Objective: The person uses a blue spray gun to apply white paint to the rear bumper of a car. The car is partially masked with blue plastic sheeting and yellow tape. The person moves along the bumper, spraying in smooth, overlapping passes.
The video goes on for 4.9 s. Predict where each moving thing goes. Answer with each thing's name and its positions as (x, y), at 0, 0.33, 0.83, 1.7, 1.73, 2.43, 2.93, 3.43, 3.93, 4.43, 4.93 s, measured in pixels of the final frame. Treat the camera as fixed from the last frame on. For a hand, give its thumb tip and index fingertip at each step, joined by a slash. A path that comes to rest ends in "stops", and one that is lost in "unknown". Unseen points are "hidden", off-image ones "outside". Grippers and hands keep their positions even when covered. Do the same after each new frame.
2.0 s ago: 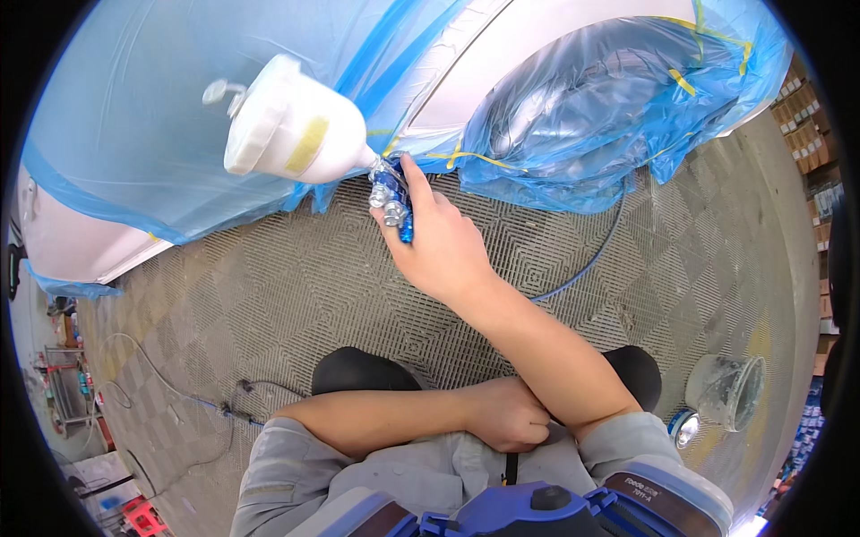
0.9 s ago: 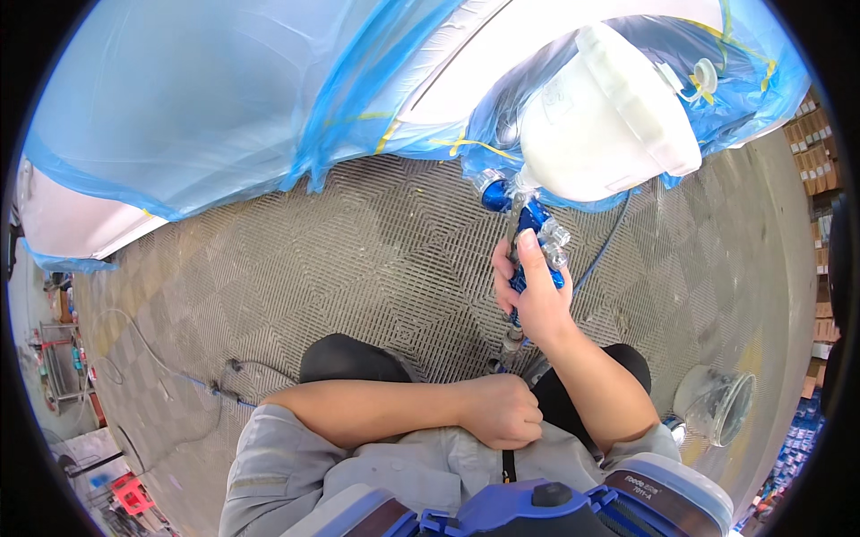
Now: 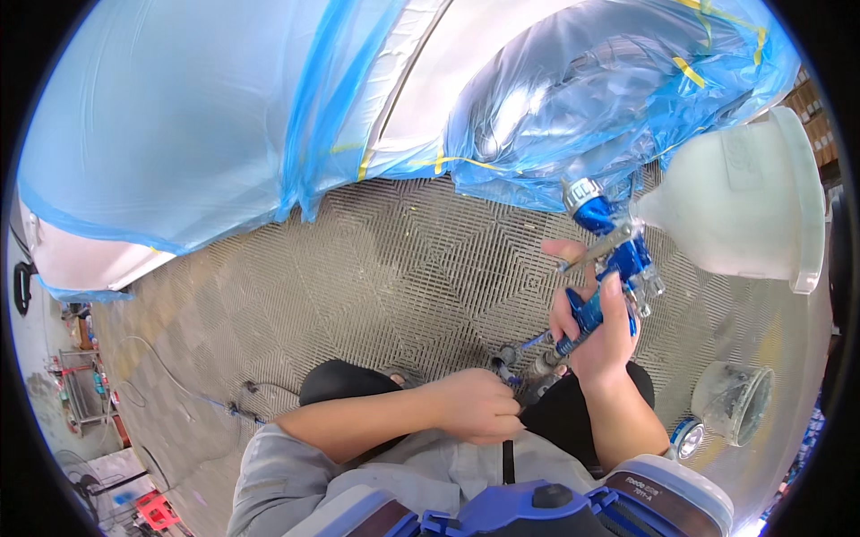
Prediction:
blue spray gun with white paint cup: (623, 242) (628, 256) (600, 240) hidden hidden hidden hidden hidden hidden hidden (799, 111)
blue air hose with inline filter: (505, 362) (554, 349) (553, 326) hidden hidden hidden hidden hidden hidden hidden hidden
left hand: (512, 431)/(493, 421) (389, 421)/(389, 415) (366, 450)/(369, 446) outside outside outside (740, 416)/(720, 422) (820, 260)/(812, 267) unknown
right hand: (620, 272)/(570, 251) (637, 285)/(604, 229) (605, 258)/(560, 256) unknown

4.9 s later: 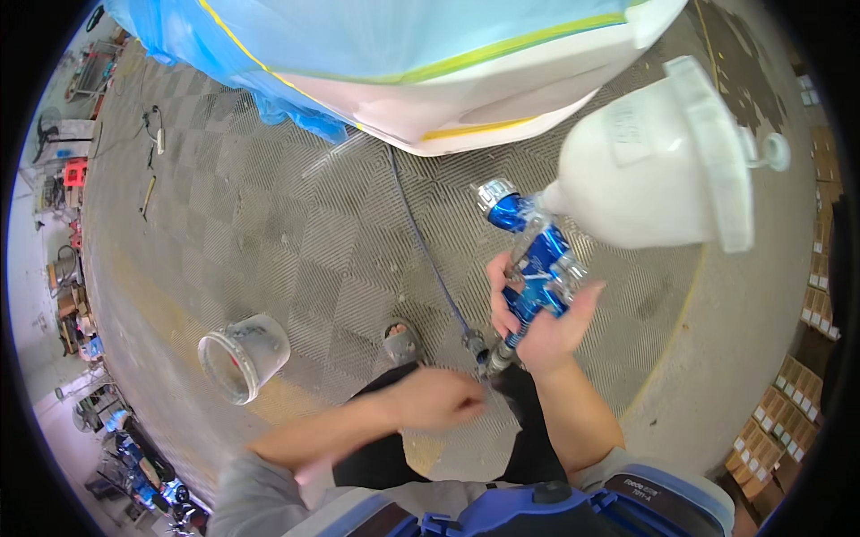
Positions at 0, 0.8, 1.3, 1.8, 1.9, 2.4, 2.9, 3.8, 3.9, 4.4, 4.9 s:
blue spray gun with white paint cup: (542, 239) (552, 213) (534, 215) (551, 210) (539, 226) (500, 237) (512, 241) (472, 235) (484, 237) (472, 231) (461, 231)
blue air hose with inline filter: (474, 344) (460, 328) (441, 321) (435, 309) (433, 312) (414, 314) (411, 310) (405, 309) (406, 307) (406, 308) (395, 313)
left hand: (478, 411)/(461, 405) (500, 377)/(490, 366) (494, 382)/(485, 370) (487, 381)/(479, 369) (485, 383)/(478, 371) (462, 399)/(466, 393) (460, 399)/(462, 392) (457, 398)/(465, 391) (457, 398)/(465, 390) (454, 399)/(465, 392) (464, 401)/(465, 392)
right hand: (605, 276)/(499, 270) (603, 250)/(519, 235) (582, 253)/(506, 232) (594, 259)/(521, 213) (585, 270)/(505, 224) (546, 286)/(475, 249) (546, 297)/(482, 252) (507, 278)/(453, 244) (516, 280)/(462, 247) (505, 269)/(454, 248) (503, 278)/(444, 245)

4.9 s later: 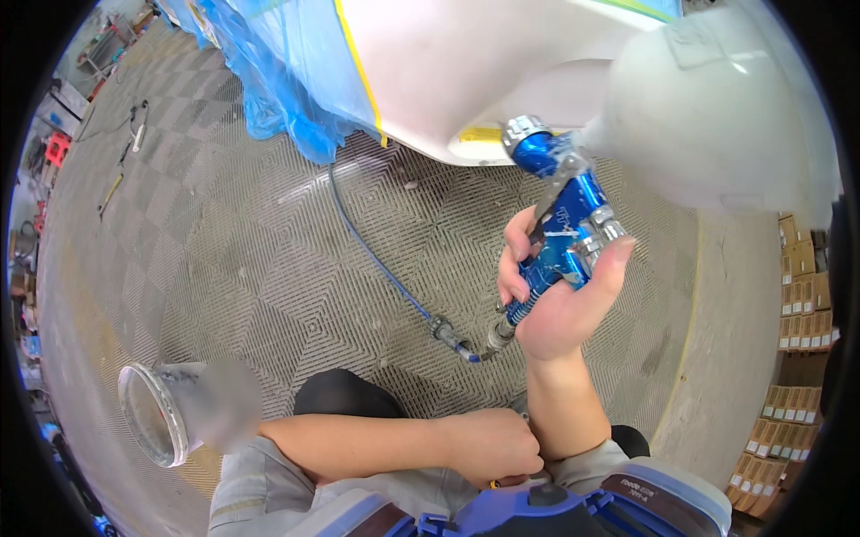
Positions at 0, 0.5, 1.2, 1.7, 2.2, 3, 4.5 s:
blue spray gun with white paint cup: (574, 177) (585, 209) (550, 231) (561, 221) (519, 225) (550, 217) (562, 199)
blue air hose with inline filter: (445, 330) (452, 327) (452, 340) (383, 356) (346, 358) (376, 365) (396, 370)
left hand: (504, 481)/(506, 468) (502, 477)/(502, 467) (486, 413)/(470, 401) (462, 356)/(434, 363) (427, 342)/(407, 354) (462, 355)/(439, 367) (487, 378)/(463, 385)
right hand: (641, 230)/(531, 216) (625, 257)/(553, 212) (589, 251)/(528, 243) (595, 241)/(534, 234) (538, 246)/(491, 245) (575, 232)/(525, 240) (598, 209)/(544, 224)

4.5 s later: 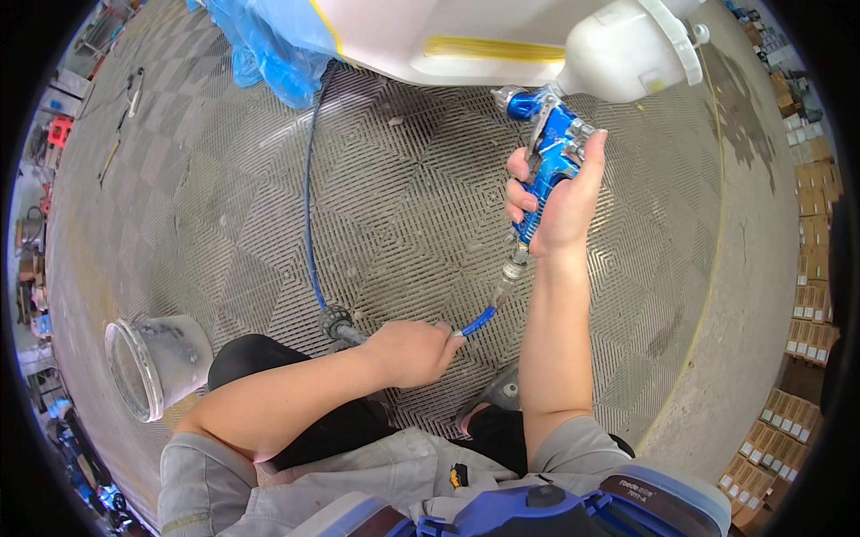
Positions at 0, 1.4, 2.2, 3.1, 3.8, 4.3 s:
blue spray gun with white paint cup: (555, 118) (514, 170) (591, 180) (660, 168) hidden hidden
blue air hose with inline filter: (339, 325) (325, 322) (374, 327) (559, 265) hidden hidden
left hand: (460, 343)/(433, 347) (411, 333)/(401, 323) (437, 336)/(427, 326) (309, 408)/(319, 394) (241, 330)/(251, 336) (376, 442)/(367, 447)
right hand: (605, 134)/(532, 149) (553, 198)/(484, 200) (615, 205)/(564, 186) (685, 198)/(635, 167) unknown

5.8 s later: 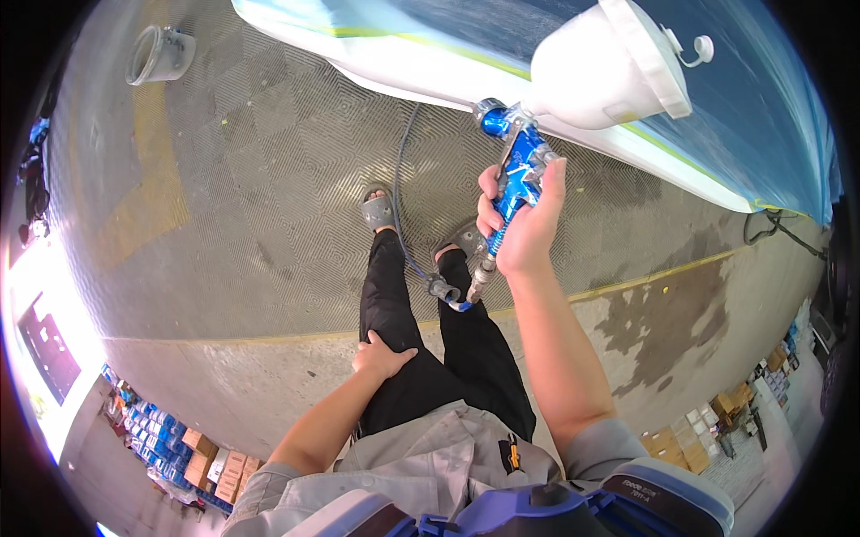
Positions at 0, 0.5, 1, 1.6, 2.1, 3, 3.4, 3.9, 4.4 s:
blue spray gun with white paint cup: (524, 137) (583, 163) (548, 160) (622, 195) (587, 165) (672, 210) (609, 198) (660, 214) (667, 230)
blue air hose with inline filter: (441, 289) (484, 289) (472, 288) (518, 289) (513, 296) (530, 289) (542, 295) (565, 283) (574, 278)
left hand: (415, 354)/(365, 332) (408, 353)/(359, 330) (405, 352)/(357, 332) (399, 348)/(352, 326) (401, 348)/(353, 326) (400, 346)/(351, 320) stops
right hand: (561, 155)/(496, 182) (610, 187)/(549, 201) (582, 182)/(518, 202) (641, 221)/(590, 222) (625, 187)/(561, 207) (688, 232)/(648, 221) (640, 226)/(583, 230) (677, 240)/(633, 236) (676, 258)/(638, 239)

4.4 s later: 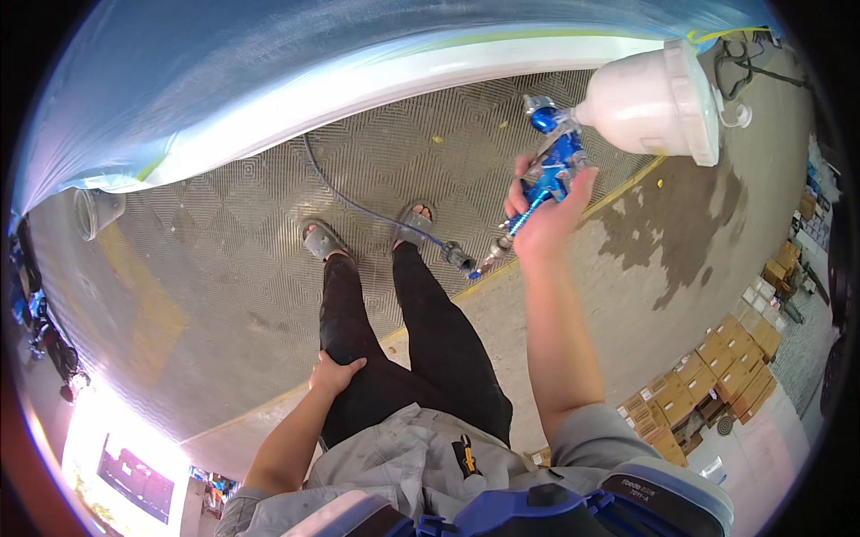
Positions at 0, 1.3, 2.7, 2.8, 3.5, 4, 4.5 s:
blue spray gun with white paint cup: (566, 136) (548, 127) (589, 127) (585, 127) (672, 107) (652, 97) (696, 99)
blue air hose with inline filter: (456, 256) (432, 277) (558, 225) (554, 229) (591, 196) (590, 215) (606, 186)
left hand: (365, 363)/(319, 353) (371, 344)/(325, 321) (429, 320)/(371, 308) (429, 321)/(370, 308) (424, 321)/(365, 310) stops
right hand: (597, 166)/(530, 168) (589, 154)/(518, 178) (630, 142)/(577, 172) (628, 142)/(575, 174) (693, 131)/(650, 138) (684, 116)/(640, 136) (719, 117)/(682, 120)

